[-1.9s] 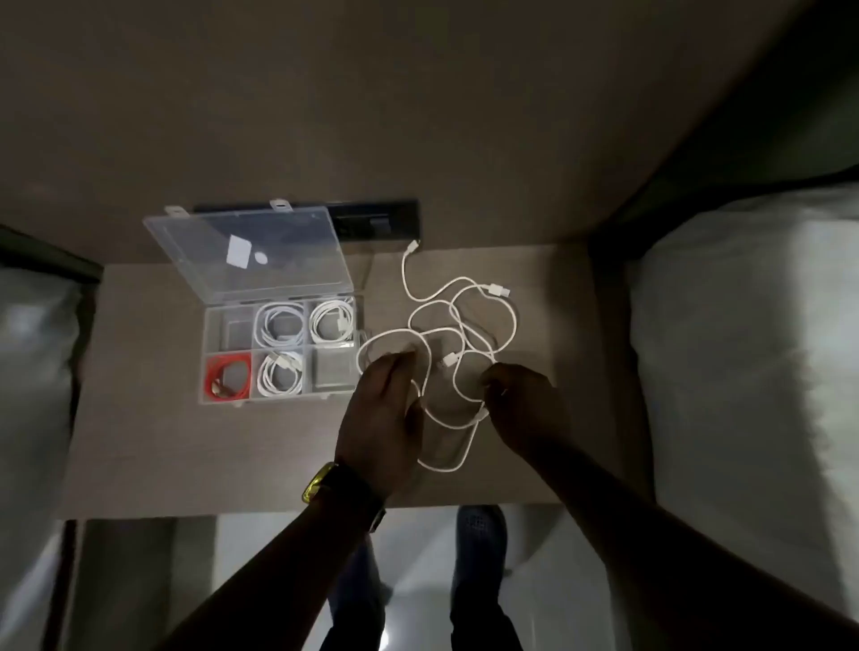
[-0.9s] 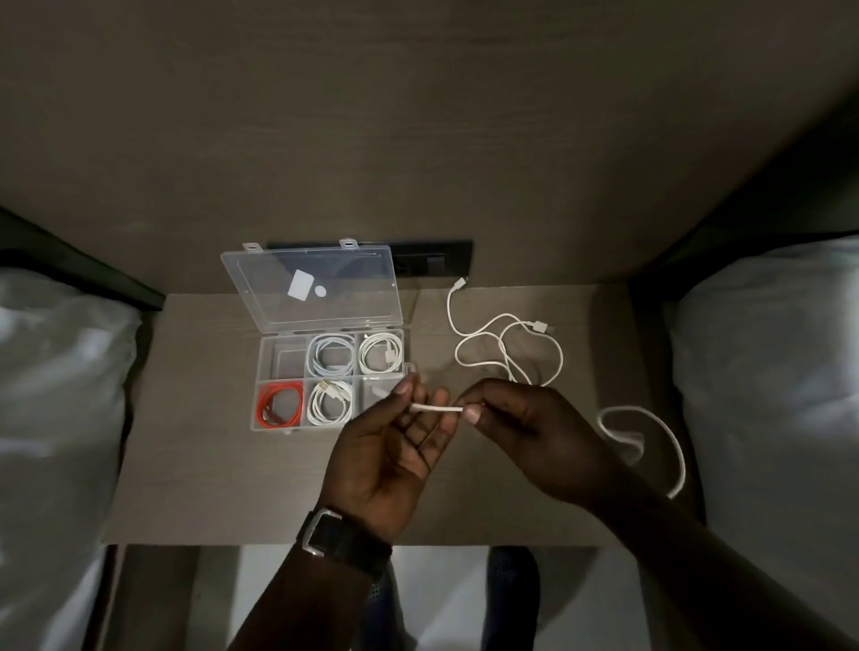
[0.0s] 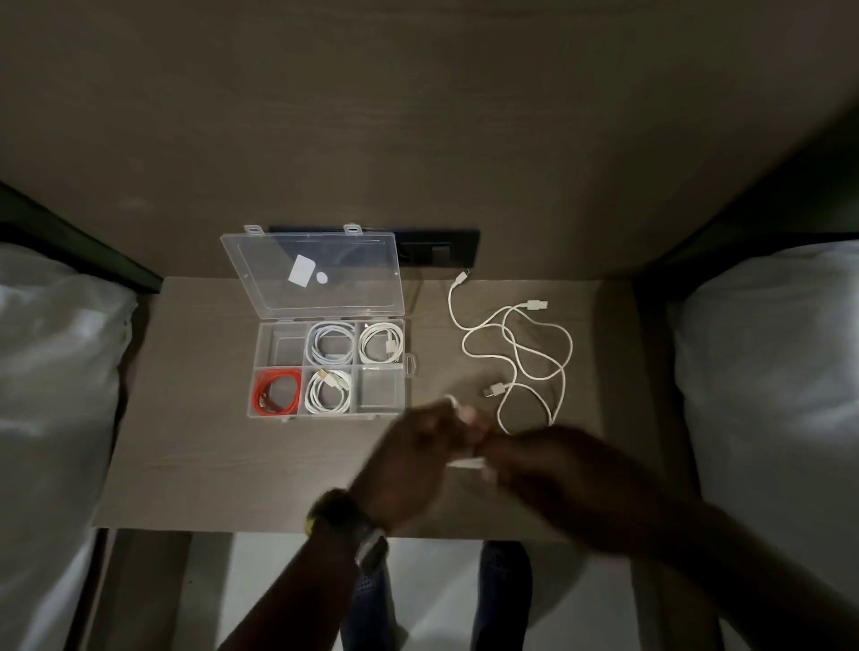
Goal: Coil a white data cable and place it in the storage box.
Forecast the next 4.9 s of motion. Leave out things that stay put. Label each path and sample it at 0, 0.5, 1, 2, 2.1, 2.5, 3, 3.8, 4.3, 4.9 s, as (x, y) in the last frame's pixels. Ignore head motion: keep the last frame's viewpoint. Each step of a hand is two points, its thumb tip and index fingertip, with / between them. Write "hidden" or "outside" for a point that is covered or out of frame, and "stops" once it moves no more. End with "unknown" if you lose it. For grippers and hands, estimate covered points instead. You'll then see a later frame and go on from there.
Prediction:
white data cable: (466, 450) (412, 412) (388, 373) (452, 406) (433, 425) (411, 423) (405, 437) (392, 447) (389, 431) (367, 390)
left hand: (455, 402)/(484, 428) (402, 343)/(438, 359) (354, 318)/(368, 326) (452, 357)/(469, 417) (427, 345)/(439, 376) (405, 377)/(431, 374) (417, 405)/(455, 401) (397, 408)/(408, 402) (385, 430)/(407, 419) (326, 422)/(327, 398)
right hand: (479, 470)/(479, 479) (467, 498)/(458, 502) (460, 478)/(436, 454) (495, 350)/(503, 370) (467, 413)/(475, 434) (449, 479)/(441, 468) (412, 477)/(408, 487) (387, 466)/(389, 429) (394, 442)/(388, 432) (388, 387)/(394, 383)

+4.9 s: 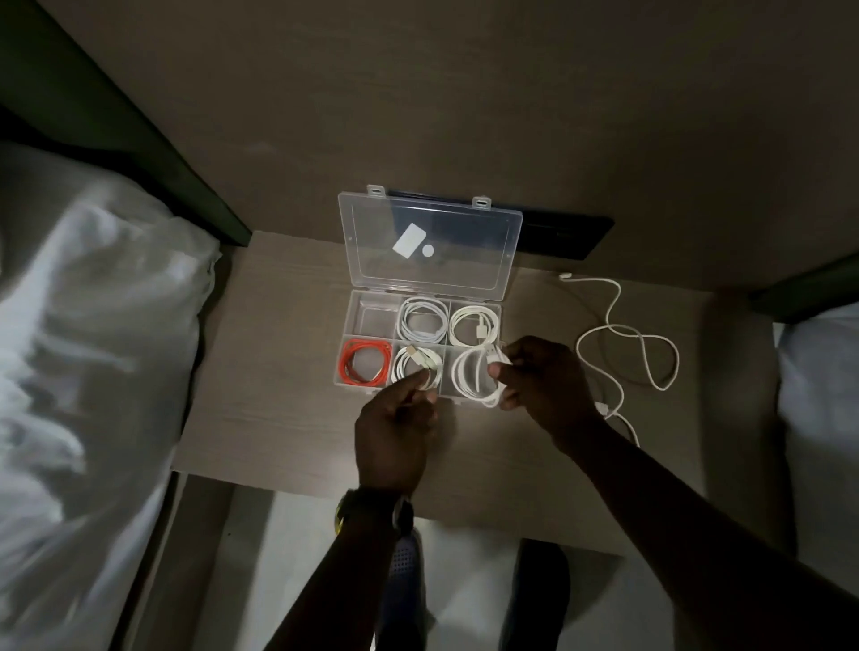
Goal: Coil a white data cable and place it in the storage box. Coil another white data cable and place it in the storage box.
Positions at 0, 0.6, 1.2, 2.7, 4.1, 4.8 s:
white data cable: (619, 349) (619, 349) (619, 349) (660, 366) (602, 415) (522, 403)
left hand: (430, 401)/(430, 376) (438, 373)/(449, 352) (456, 378)/(454, 359) (622, 446)/(628, 417) (567, 351)/(605, 357) (511, 336)/(538, 335)
right hand: (492, 374)/(503, 371) (474, 371)/(475, 360) (485, 383)/(480, 378) (657, 414)/(670, 412) (602, 420)/(607, 450) (560, 510)/(541, 507)

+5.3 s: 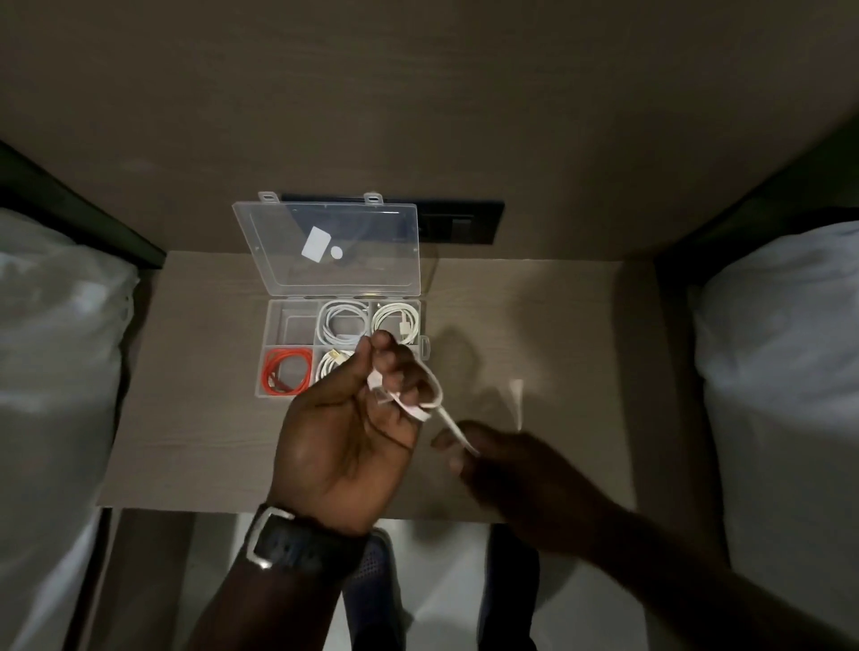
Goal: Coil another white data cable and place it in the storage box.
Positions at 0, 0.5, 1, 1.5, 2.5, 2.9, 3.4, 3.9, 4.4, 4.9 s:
white data cable: (420, 403) (442, 447) (412, 449) (319, 478) (300, 317) (296, 322) (303, 326) (303, 326) (304, 321) (295, 328)
left hand: (384, 343)/(397, 342) (419, 406)/(446, 468) (397, 419)/(411, 470) (294, 421)/(287, 472) (281, 334)/(283, 309) (274, 323)/(274, 296) (279, 336)/(282, 329) (290, 335)/(287, 324) (288, 342)/(287, 321) (251, 318)/(254, 293)
right hand: (447, 454)/(440, 455) (463, 406)/(492, 414) (401, 453)/(402, 456) (300, 433)/(303, 426) (302, 299)/(300, 297) (305, 302)/(297, 312) (304, 313)/(315, 321) (310, 345)/(320, 344) (294, 354)/(308, 336) (305, 341)/(306, 329)

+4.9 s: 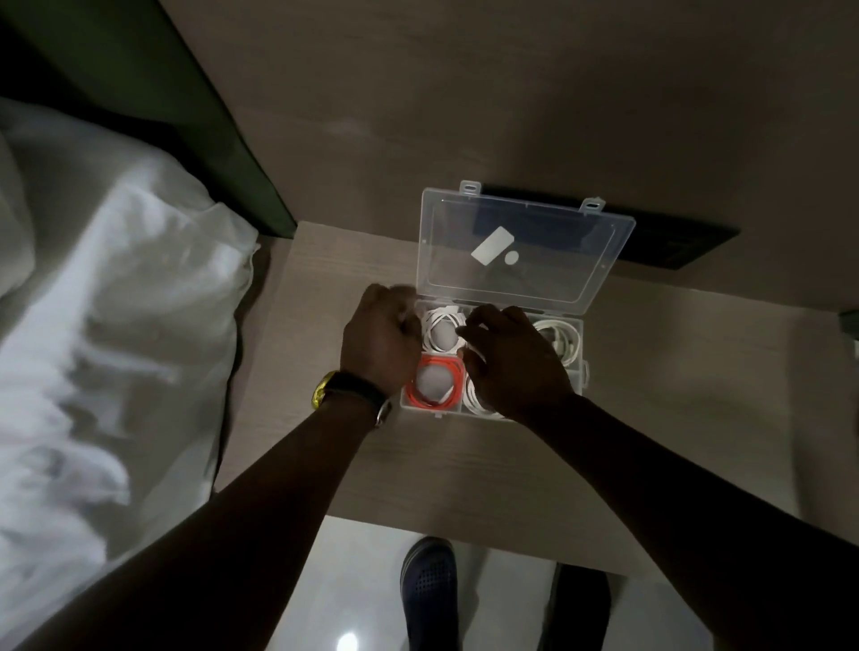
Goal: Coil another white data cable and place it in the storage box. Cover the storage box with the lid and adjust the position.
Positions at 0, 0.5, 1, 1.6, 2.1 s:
clear plastic storage box with hinged lid: (499, 342) (496, 352) (490, 364) (494, 356) (561, 311)
left hand: (408, 314)/(413, 286) (392, 244)/(435, 258) (443, 415)/(440, 376) (408, 376)/(409, 366) (482, 328)/(479, 305)
right hand: (468, 350)/(464, 335) (655, 252)/(630, 257) (543, 430)/(551, 403) (578, 396)/(588, 375) (637, 359)/(644, 345)

